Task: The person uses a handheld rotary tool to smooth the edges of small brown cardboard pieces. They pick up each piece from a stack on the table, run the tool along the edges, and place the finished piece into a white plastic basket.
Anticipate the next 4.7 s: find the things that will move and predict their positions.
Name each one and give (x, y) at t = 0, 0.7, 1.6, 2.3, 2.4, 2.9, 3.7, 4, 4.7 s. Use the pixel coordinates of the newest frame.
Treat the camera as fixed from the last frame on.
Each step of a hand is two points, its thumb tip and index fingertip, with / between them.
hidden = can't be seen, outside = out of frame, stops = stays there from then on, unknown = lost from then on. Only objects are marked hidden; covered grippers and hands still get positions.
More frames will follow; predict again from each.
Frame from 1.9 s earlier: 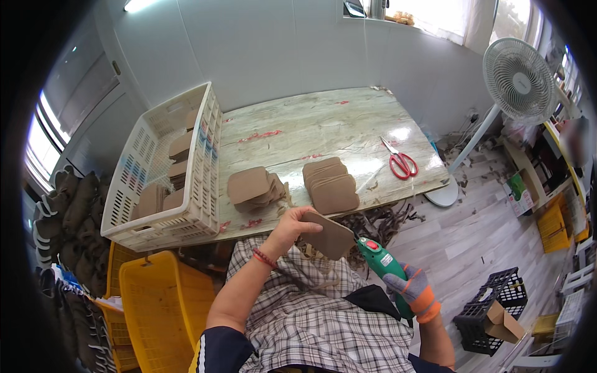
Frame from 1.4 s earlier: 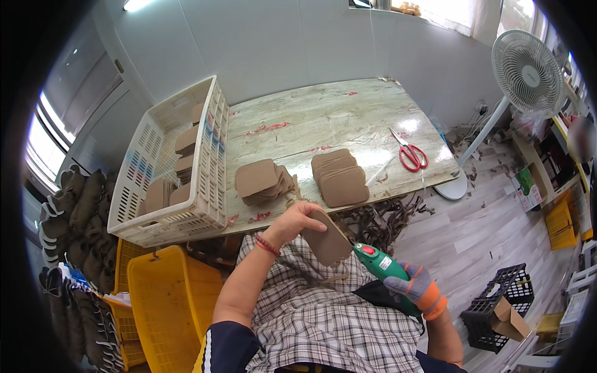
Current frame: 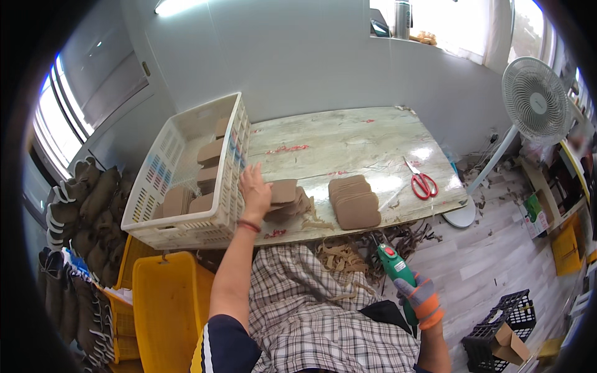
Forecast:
green handheld electric cutter: (396, 268) (399, 271) (413, 252) (424, 250) (424, 253) (410, 272) (398, 280) (393, 282) (388, 277)
brown rounded piece: (358, 212) (361, 211) (380, 200) (389, 224) (385, 223) (370, 242) (348, 248) (345, 254) (352, 275)
left hand: (272, 183)/(263, 166) (352, 228)/(346, 218) (378, 213)/(375, 203) (383, 236)/(384, 222) (378, 234)/(378, 219) (358, 247)/(367, 235) (343, 239)/(343, 232) (344, 243)/(345, 237) (357, 268)/(360, 261)
right hand: (398, 281)/(400, 279) (398, 283)/(401, 281) (408, 267)/(413, 263) (420, 262)/(424, 258) (419, 267)/(423, 263) (406, 287)/(412, 277) (399, 294)/(400, 290) (396, 295)/(396, 292) (388, 293)/(391, 287)

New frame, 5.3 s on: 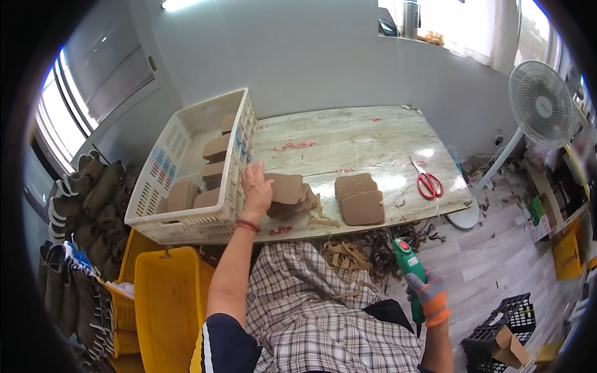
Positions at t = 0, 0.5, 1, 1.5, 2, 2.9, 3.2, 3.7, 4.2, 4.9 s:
green handheld electric cutter: (409, 264) (406, 268) (407, 268) (408, 259) (412, 258) (427, 267) (420, 271) (415, 271) (406, 280) (397, 280)
brown rounded piece: (363, 209) (363, 209) (369, 213) (364, 202) (380, 214) (386, 227) (380, 236) (374, 254) (356, 248) (358, 267)
left hand: (269, 180)/(261, 163) (356, 217)/(357, 197) (354, 219)/(354, 208) (366, 212)/(360, 203) (379, 223)/(380, 217) (376, 236)/(382, 222) (368, 244)/(376, 230) (364, 259)/(375, 248) (352, 236)/(353, 231) (364, 260)/(365, 253)
right hand: (408, 276)/(411, 274) (404, 280)/(407, 280) (404, 279)/(407, 278) (402, 273)/(409, 266) (404, 271)/(411, 265) (424, 283)/(428, 275) (415, 288)/(425, 279) (413, 285)/(417, 280) (408, 294)/(408, 291) (397, 296)/(399, 290)

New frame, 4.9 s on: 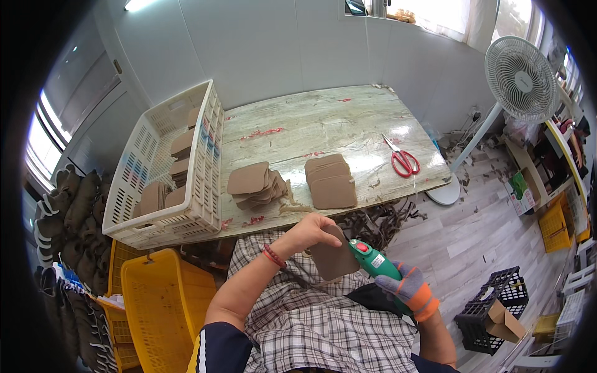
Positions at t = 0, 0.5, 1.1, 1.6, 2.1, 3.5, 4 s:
green handheld electric cutter: (376, 263) (377, 254) (385, 254) (385, 253) (388, 239) (398, 251) (388, 251)
brown rounded piece: (334, 254) (305, 231) (247, 178) stops
brown rounded piece: (334, 193) (334, 193) (334, 193) (331, 185) (334, 181) (349, 215) (346, 238)
left hand: (340, 245)/(340, 238) (299, 215)/(300, 203) (319, 194)/(318, 171) (325, 203)/(319, 197) (343, 193)/(337, 183) (339, 223)/(346, 207) (337, 246)/(347, 232)
right hand: (378, 280)/(380, 274) (379, 270)/(381, 264) (384, 267)/(387, 265) (383, 265)/(387, 263) (382, 254)/(390, 246) (396, 268)/(401, 261) (386, 267)/(392, 260)

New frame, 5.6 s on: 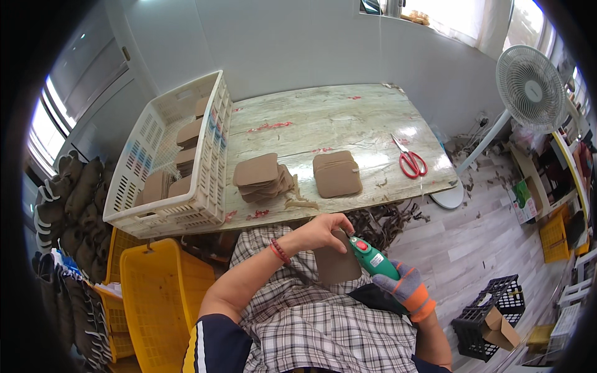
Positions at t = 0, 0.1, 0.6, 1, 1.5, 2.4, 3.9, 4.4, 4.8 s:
green handheld electric cutter: (375, 261) (372, 258) (387, 252) (386, 256) (393, 239) (410, 235) (386, 264) (379, 267) (377, 264)
brown rounded piece: (337, 258) (339, 263) (264, 168) stops
brown rounded piece: (338, 180) (338, 180) (338, 180) (338, 180) (346, 177) (376, 209) (335, 231) (331, 241) (337, 253)
left hand: (346, 250)/(354, 230) (345, 254)/(356, 229) (258, 159)/(257, 141) (333, 190)/(327, 173) (347, 188)/(342, 177) (369, 220)/(369, 208) (328, 224)/(328, 215) (334, 231)/(335, 224) (341, 244)/(343, 238)
right hand: (375, 279)/(379, 270) (372, 275)/(376, 267) (386, 266)/(389, 262) (383, 269)/(388, 265) (387, 253)/(393, 250) (403, 249)/(407, 247) (386, 280)/(389, 274) (379, 284)/(382, 276) (376, 282)/(379, 273)

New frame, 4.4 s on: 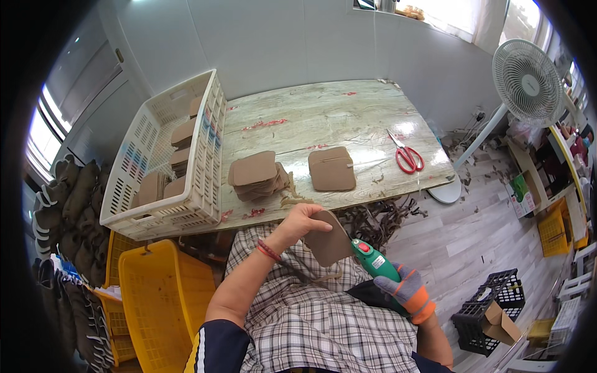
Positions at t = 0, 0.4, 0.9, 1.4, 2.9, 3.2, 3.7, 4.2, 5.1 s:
green handheld electric cutter: (377, 264) (374, 261) (386, 245) (385, 245) (399, 231) (405, 229) (402, 250) (394, 249) (381, 261)
brown rounded piece: (327, 239) (333, 251) (263, 173) (252, 168) stops
brown rounded piece: (333, 173) (333, 173) (333, 173) (333, 173) (367, 199) (370, 209) (355, 212) (356, 235) (329, 235)
left hand: (330, 228)/(331, 221) (337, 241)/(340, 235) (255, 166)/(255, 157) (323, 178)/(323, 158) (367, 210)/(364, 200) (368, 218)/(367, 207) (343, 221)/(351, 208) (345, 241)/(354, 229) (330, 225)/(331, 218)
right hand: (377, 281)/(380, 272) (374, 278)/(377, 270) (383, 261)/(386, 256) (384, 259)/(387, 257) (392, 244)/(398, 238) (399, 242)/(404, 238) (400, 267)/(405, 258) (393, 263)/(397, 258) (383, 277)/(384, 271)

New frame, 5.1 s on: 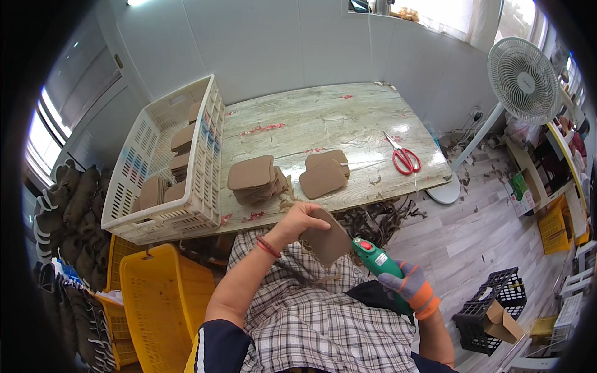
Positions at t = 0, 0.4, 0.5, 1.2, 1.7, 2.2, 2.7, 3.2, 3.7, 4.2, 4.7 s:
green handheld electric cutter: (379, 262) (375, 260) (374, 260) (380, 246) (375, 249) (385, 250) (387, 246) (382, 247) (393, 239) (405, 235) (413, 240)
brown rounded piece: (326, 237) (334, 250) (336, 254) (318, 204) (320, 203) (293, 185) (249, 173) stops
brown rounded piece: (323, 179) (323, 179) (323, 179) (323, 179) (323, 179) (323, 179) (323, 179) (328, 184) (353, 179) (375, 203) (375, 209)
left hand: (327, 227)/(328, 220) (338, 242)/(340, 235) (340, 247)/(343, 239) (308, 207)/(304, 199) (319, 213)/(315, 201) (284, 197)/(280, 177) (291, 170)/(292, 155) (322, 194)/(311, 185) (351, 191)/(349, 183) (371, 215)/(370, 206) (365, 220)/(366, 208)
right hand: (380, 277)/(382, 272) (376, 277)/(378, 269) (375, 276)/(377, 269) (378, 261)/(383, 258) (371, 267)/(378, 260) (379, 266)/(386, 257) (382, 263)/(388, 257) (378, 262)/(385, 257) (387, 254)/(393, 250) (398, 247)/(404, 243) (408, 254)/(412, 249)

